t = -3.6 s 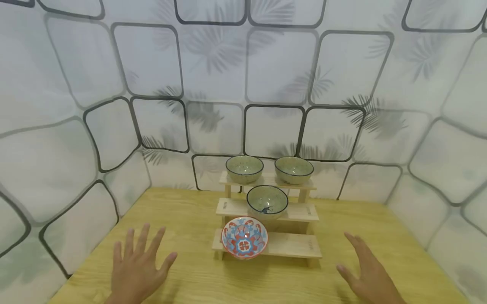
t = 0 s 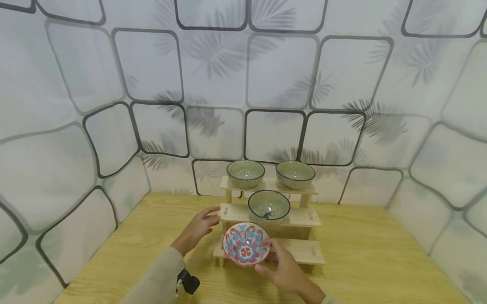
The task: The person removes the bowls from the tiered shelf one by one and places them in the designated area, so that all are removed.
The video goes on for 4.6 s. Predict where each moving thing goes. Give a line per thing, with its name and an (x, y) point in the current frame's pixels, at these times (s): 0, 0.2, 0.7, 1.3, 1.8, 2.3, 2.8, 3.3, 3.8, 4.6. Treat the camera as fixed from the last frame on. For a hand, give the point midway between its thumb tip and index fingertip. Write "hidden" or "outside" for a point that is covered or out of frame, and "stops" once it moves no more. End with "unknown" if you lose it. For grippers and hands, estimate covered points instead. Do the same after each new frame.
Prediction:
red and blue patterned bowl: (246, 244) (246, 245) (246, 245) (246, 246) (245, 252) (242, 257) (237, 264) (230, 272) (228, 280) (227, 283)
right hand: (257, 255) (257, 257) (258, 262) (257, 265) (259, 268) (257, 274) (254, 283) (249, 290) (248, 297) (244, 299)

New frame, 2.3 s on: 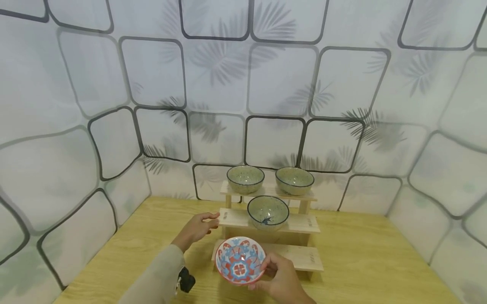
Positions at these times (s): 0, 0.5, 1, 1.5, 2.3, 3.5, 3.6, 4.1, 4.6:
red and blue patterned bowl: (240, 261) (235, 269) (229, 277) (226, 285) stops
right hand: (256, 279) (252, 288) (247, 295) (246, 302) (242, 303) (260, 251) (263, 246) (282, 226) (282, 217)

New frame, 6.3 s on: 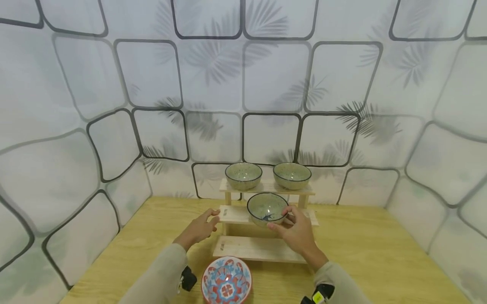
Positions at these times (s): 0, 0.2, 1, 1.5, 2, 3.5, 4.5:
green bowl with dark rim: (268, 209) (268, 212) (272, 223) (274, 232) (278, 239) (278, 267) (276, 280)
right hand: (275, 220) (276, 222) (282, 235) (286, 244) (291, 255) (294, 283) (295, 295)

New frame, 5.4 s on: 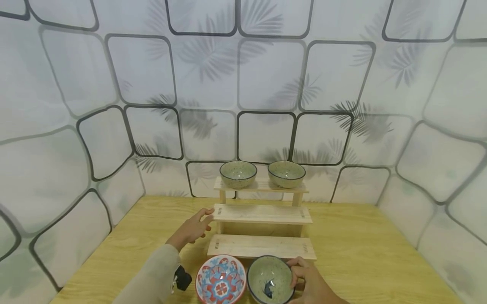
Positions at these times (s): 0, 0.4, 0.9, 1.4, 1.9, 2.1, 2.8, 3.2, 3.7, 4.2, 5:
right hand: (289, 296) (288, 297) (285, 274) (295, 234) (298, 210) (297, 204) (299, 190) (304, 180) (297, 176) (291, 180) (295, 192)

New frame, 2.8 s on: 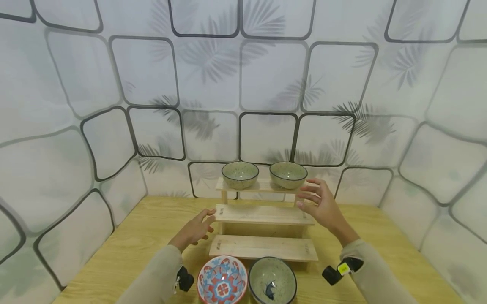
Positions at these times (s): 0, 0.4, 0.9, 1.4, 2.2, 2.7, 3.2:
green bowl with dark rim: (288, 176) (288, 176) (288, 176) (289, 175) (292, 182) (295, 193) (301, 208)
right hand: (301, 191) (306, 181) (299, 177) (293, 181) (297, 193) (302, 205) (309, 220)

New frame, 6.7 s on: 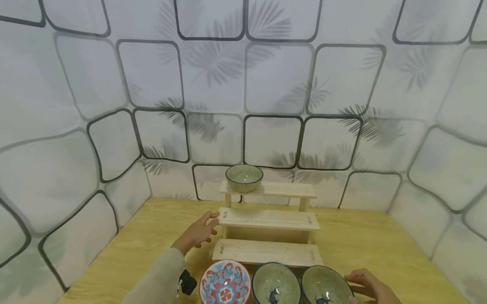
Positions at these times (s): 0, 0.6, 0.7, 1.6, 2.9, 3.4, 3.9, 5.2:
green bowl with dark rim: (244, 178) (244, 178) (244, 178) (244, 178) (250, 182) (263, 188) (287, 199) (337, 236)

